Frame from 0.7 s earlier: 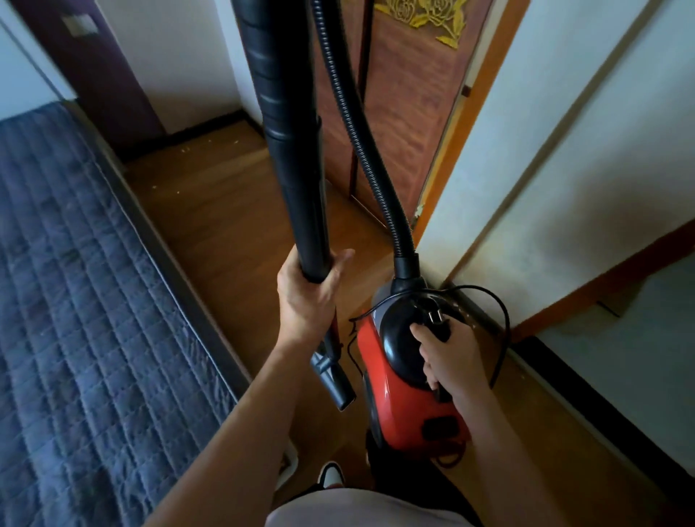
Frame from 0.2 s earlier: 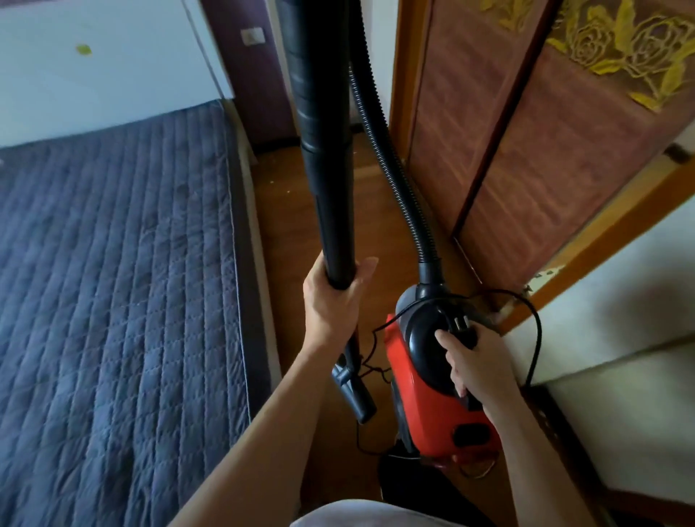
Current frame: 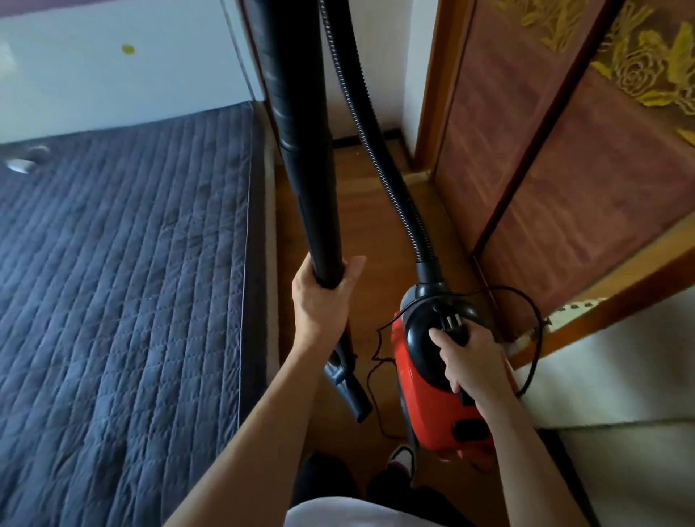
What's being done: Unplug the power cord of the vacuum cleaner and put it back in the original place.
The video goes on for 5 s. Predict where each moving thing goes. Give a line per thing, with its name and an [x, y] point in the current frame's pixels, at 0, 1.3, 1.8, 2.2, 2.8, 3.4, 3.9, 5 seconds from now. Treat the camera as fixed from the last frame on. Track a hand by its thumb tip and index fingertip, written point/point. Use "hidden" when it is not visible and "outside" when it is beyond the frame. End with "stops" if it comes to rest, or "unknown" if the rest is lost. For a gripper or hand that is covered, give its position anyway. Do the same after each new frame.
red and black vacuum cleaner body with cord: [445, 378] [370, 152] [368, 104] [366, 72] [345, 57] [330, 39] [344, 32] [341, 134]
black vacuum wand with floor nozzle: [320, 223] [277, 64] [289, 33] [287, 10] [275, 4] outside outside [317, 82]
left hand: [355, 260]/[343, 272] [300, 80]/[293, 92] [310, 49]/[305, 55] [310, 22]/[306, 31] [295, 16]/[292, 20] [287, 4]/[284, 5] [296, 9]/[295, 4] [322, 81]/[316, 82]
right hand: [435, 334]/[446, 351] [372, 130]/[375, 136] [364, 90]/[371, 97] [360, 63]/[364, 64] [342, 51]/[346, 51] [329, 33]/[332, 33] [340, 28]/[344, 27] [339, 125]/[341, 127]

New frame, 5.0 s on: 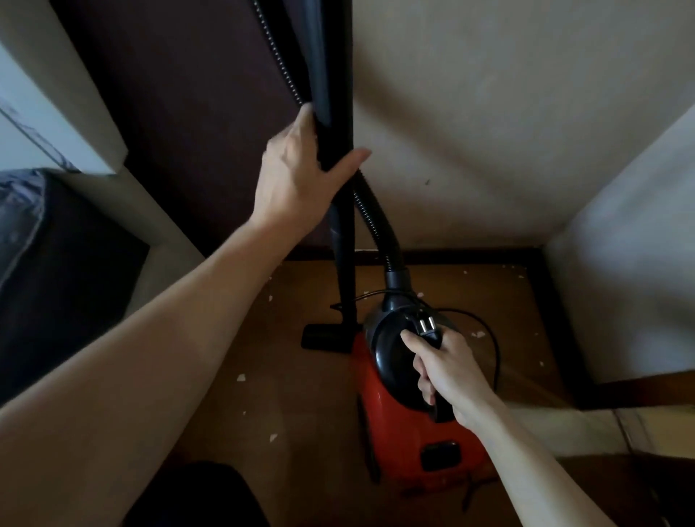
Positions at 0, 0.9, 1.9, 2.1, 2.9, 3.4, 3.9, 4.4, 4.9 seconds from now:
red and black vacuum cleaner body with cord: [413, 400] [381, 402] [379, 411] [371, 402] [366, 360] [362, 363] stops
black vacuum wand with floor nozzle: [335, 147] [356, 169] [345, 186] [349, 183] [349, 161] [351, 163] [349, 170] stops
left hand: [366, 150]/[329, 137] [367, 180]/[352, 149] [359, 198]/[346, 180] [363, 195]/[350, 175] [363, 171]/[349, 160] [363, 175]/[354, 173] [364, 195]/[348, 176] stops
right hand: [404, 335]/[417, 357] [370, 346]/[376, 363] [367, 362]/[371, 378] [360, 352]/[363, 365] [358, 320]/[363, 331] [355, 321]/[359, 333] [358, 322]/[368, 314] [363, 323]/[366, 317] [360, 324]/[364, 320]

